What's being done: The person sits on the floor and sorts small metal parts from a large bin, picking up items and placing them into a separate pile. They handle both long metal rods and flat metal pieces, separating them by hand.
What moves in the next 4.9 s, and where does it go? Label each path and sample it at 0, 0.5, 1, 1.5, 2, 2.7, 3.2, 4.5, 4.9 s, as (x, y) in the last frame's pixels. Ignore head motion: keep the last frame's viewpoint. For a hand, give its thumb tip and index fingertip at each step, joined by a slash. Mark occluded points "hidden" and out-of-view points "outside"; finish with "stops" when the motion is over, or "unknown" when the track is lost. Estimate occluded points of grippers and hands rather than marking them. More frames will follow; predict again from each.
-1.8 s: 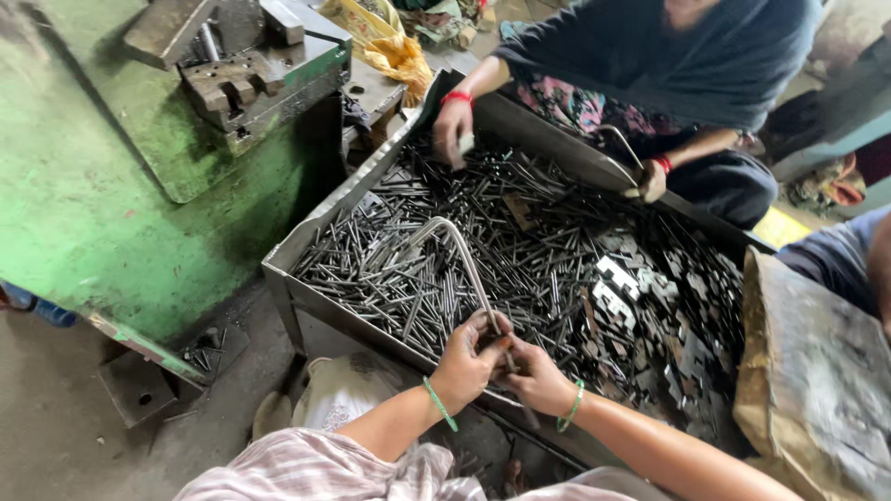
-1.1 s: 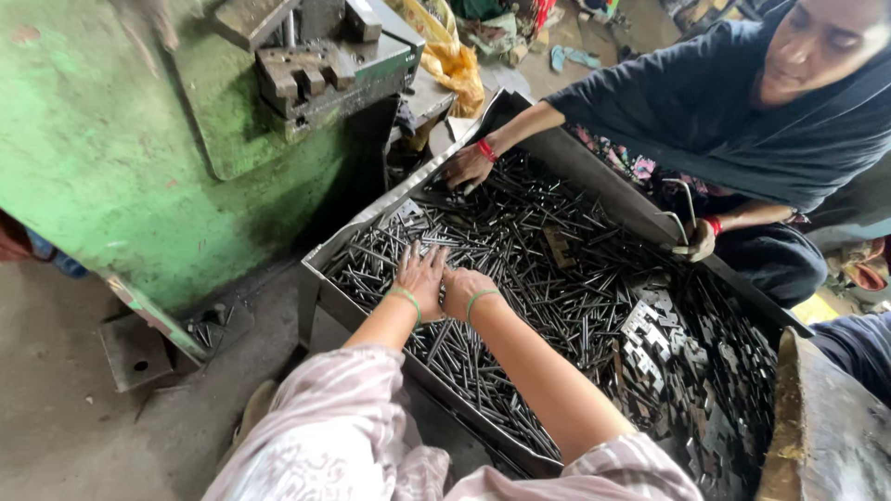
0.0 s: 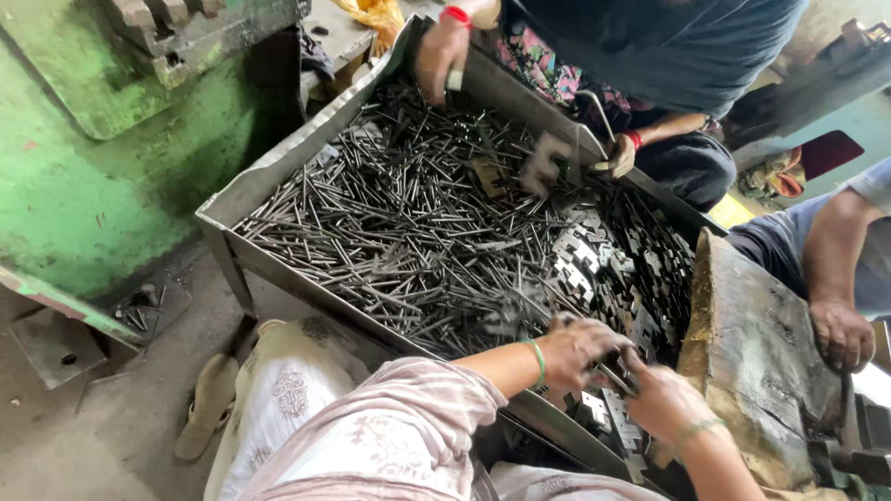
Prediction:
U-shaped bent metal rod: (536, 313) (398, 255) (412, 275) (451, 265) (532, 306) (506, 240) (382, 194) (373, 211) (450, 271)
left hand: (591, 383)/(630, 342) (470, 318)/(454, 252) (503, 318)/(476, 248) (522, 333)/(528, 265) (576, 395)/(614, 333) (280, 198)/(287, 166) (283, 207)/(285, 182) (276, 198)/(275, 180) (274, 198)/(276, 183)
right hand: (637, 397)/(627, 349) (485, 315)/(474, 271) (512, 307)/(481, 257) (561, 333)/(536, 274) (617, 389)/(618, 348) (553, 309)/(567, 272) (399, 258)/(409, 213) (441, 253)/(418, 215) (550, 297)/(514, 262)

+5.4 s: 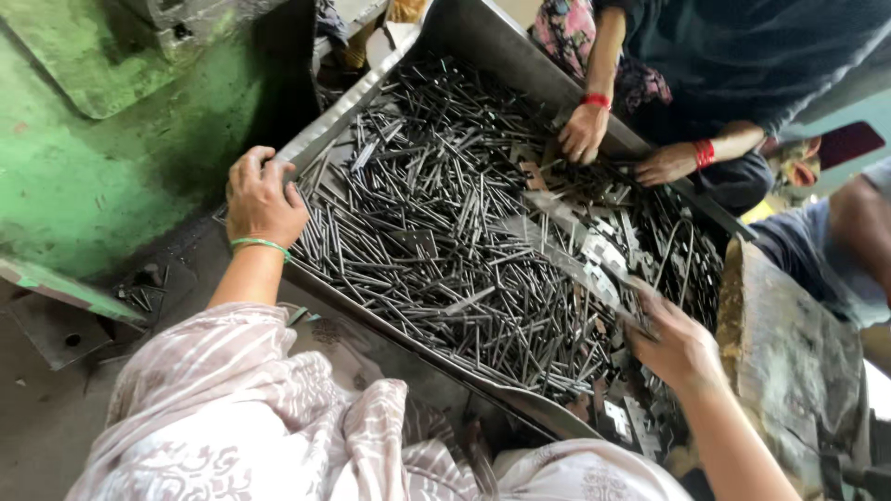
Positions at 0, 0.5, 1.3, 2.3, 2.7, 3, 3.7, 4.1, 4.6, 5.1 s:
U-shaped bent metal rod: (564, 262) (528, 226) (462, 222) (592, 192) (464, 166) (481, 214) (530, 293) (537, 267) (500, 264) (463, 261)
notched steel hinge plate: hidden (443, 238) (416, 218) (530, 279) (530, 279) (530, 279) (530, 279) (530, 279) (530, 279) (528, 290)
left hand: (288, 188)/(285, 171) (283, 188)/(278, 171) (285, 190)/(280, 174) (287, 181)/(282, 168) (284, 181)/(280, 170) (287, 180)/(281, 169) (289, 180)/(283, 168) (299, 171)/(296, 153) (526, 311)/(531, 277) (521, 316)/(528, 300)
right hand: (629, 333)/(630, 280) (594, 280)/(580, 245) (500, 255)/(489, 216) (605, 287)/(623, 261) (491, 227)/(494, 202) (525, 280)/(522, 249) (585, 382)/(577, 321) (553, 341)/(560, 295) (577, 317)/(580, 295) (605, 347)/(634, 328)

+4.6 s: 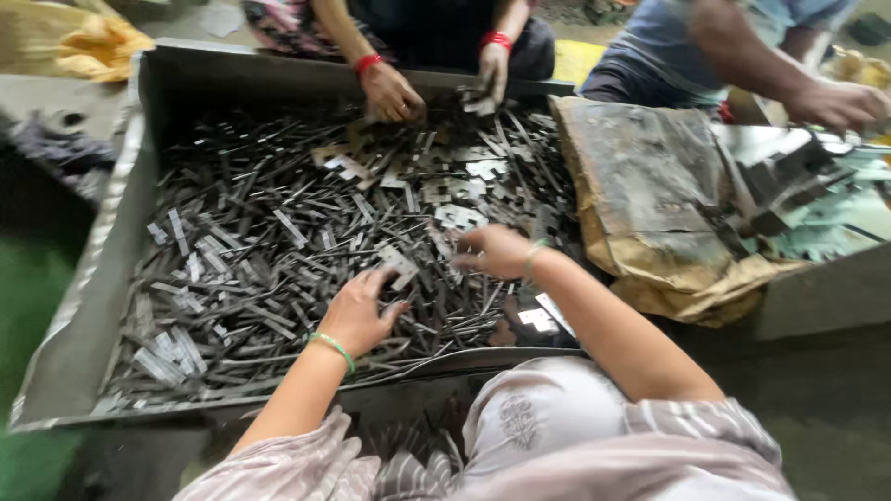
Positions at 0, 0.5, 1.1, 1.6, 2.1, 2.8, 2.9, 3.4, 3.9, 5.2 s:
U-shaped bent metal rod: (295, 312) (255, 332) stops
notched steel hinge plate: (398, 264) (402, 278) (367, 249) (457, 270) (487, 239) (720, 195) (706, 188) (715, 197) stops
dark notched hinge plate: hidden hidden (536, 250) (525, 282) (511, 229) (716, 205) (707, 200) (719, 212) stops
notched steel hinge plate: hidden hidden hidden hidden (475, 214) (463, 223) (462, 226) (455, 224) (453, 237) (667, 185)
rusty notched hinge plate: hidden hidden hidden hidden hidden hidden hidden (511, 245) (487, 263) (670, 190)
left hand: (401, 304)/(387, 272) (414, 302)/(410, 284) (356, 222)/(369, 209) (442, 285)/(445, 278) (430, 229)/(456, 232) (489, 258)/(478, 222) (481, 255)/(475, 233) (458, 256)/(451, 241) (449, 241)/(452, 229) (381, 278)/(378, 261)
right hand: (454, 271)/(452, 246) (515, 263)/(528, 228) (529, 267)/(529, 253) (519, 293)/(517, 279) (484, 278)/(480, 239) (685, 234)/(699, 198) (672, 235)/(679, 200) (525, 263)/(512, 244) (506, 282)/(483, 256) (648, 202)/(655, 183)

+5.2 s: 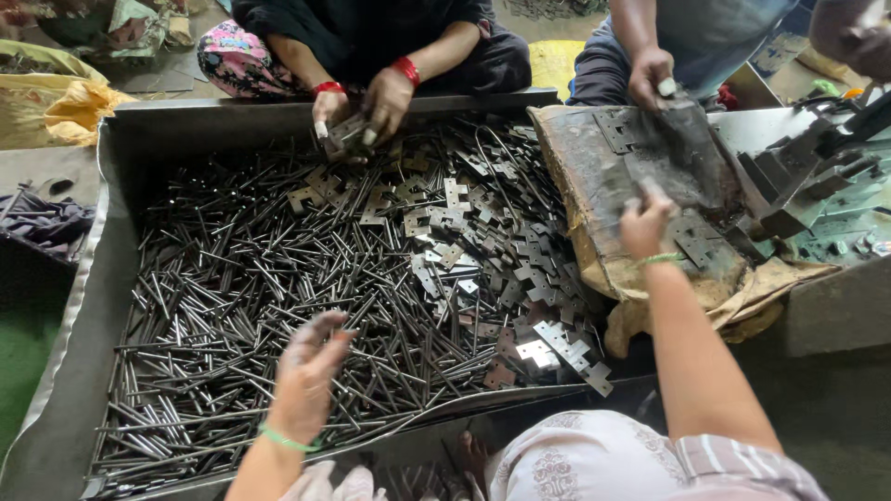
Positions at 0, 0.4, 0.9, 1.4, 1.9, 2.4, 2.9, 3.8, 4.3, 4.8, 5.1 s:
notched steel hinge plate: (645, 188) (645, 223) (645, 223) (645, 223) (645, 223) (645, 223) (645, 223) hidden hidden hidden hidden
rusty notched hinge plate: (650, 191) (650, 210) (650, 210) hidden hidden hidden hidden hidden hidden hidden hidden
notched steel hinge plate: hidden hidden hidden hidden (373, 359) (381, 371) (264, 334) (330, 348) (326, 330) (395, 349) (520, 234)
rusty notched hinge plate: hidden hidden hidden hidden hidden hidden hidden (470, 286) (496, 273) (401, 347) (525, 242)
shiny notched hinge plate: hidden hidden hidden hidden (412, 343) (422, 343) (422, 343) (422, 343) (422, 343) (429, 341) (433, 339)
left hand: (343, 337)/(341, 317) (176, 422)/(134, 422) (169, 428)/(144, 426) (174, 424)/(151, 422) (197, 403)/(177, 394) (387, 360)/(367, 314) (252, 365)/(239, 350) (336, 351)/(334, 342) (327, 325)/(333, 322) (361, 323)/(397, 322) (410, 368)/(413, 332)
right hand: (627, 206)/(633, 184) (557, 196)/(573, 178) (398, 232)/(422, 189) (417, 242)/(410, 208) (427, 361)/(403, 333) (455, 270)/(416, 245) (450, 261)/(441, 253) (475, 263)/(470, 250) (495, 256)/(491, 250) (421, 353)/(383, 310) (533, 242)/(527, 223)

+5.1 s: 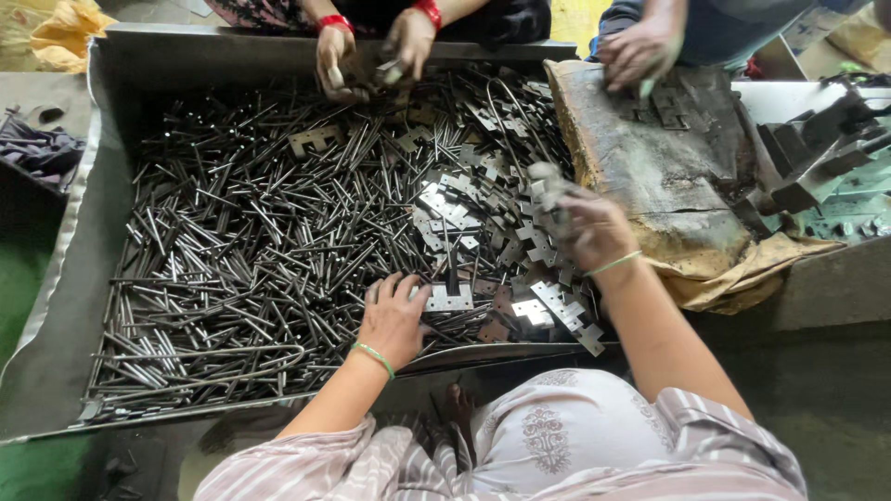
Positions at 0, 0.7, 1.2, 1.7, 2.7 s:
notched steel hinge plate: (548, 198) (660, 202) (660, 202) hidden hidden
rusty notched hinge plate: (553, 206) (675, 202) (675, 202) hidden hidden
shiny notched hinge plate: (448, 296) (407, 288) (353, 273) (412, 283) (483, 240)
dark notched hinge plate: hidden hidden (517, 236) (475, 297) (507, 263)
left hand: (422, 323)/(429, 287) (383, 281)/(384, 278) (371, 276)/(369, 261) (412, 298)/(400, 277) (339, 337)/(320, 304)
right hand: (561, 207)/(557, 187) (529, 244)/(536, 240) (532, 256)/(523, 225) (498, 323)/(482, 300) (504, 253)/(490, 229)

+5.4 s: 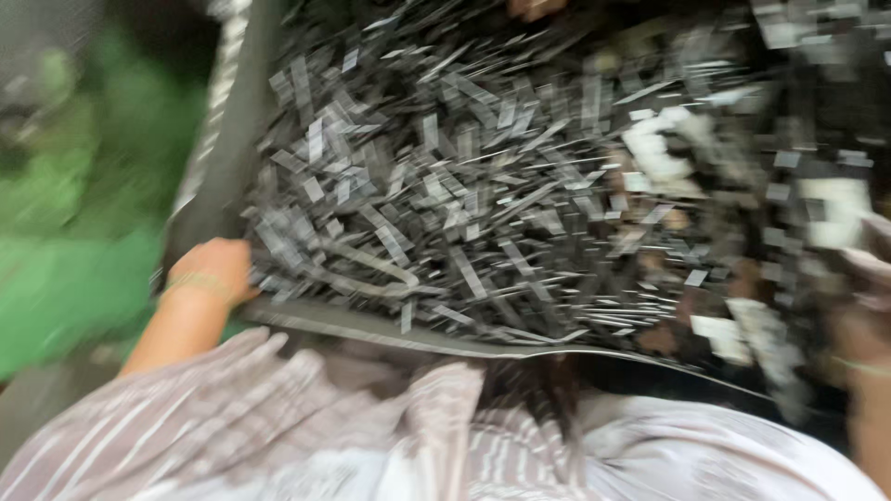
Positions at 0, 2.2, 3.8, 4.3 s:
U-shaped bent metal rod: (355, 267) hidden (357, 249) (304, 224)
grey steel hinge plates: hidden hidden (311, 227) (561, 248)
left hand: (258, 294)/(241, 268) (307, 264)/(237, 238) (311, 231)/(301, 159) (509, 231)/(499, 167)

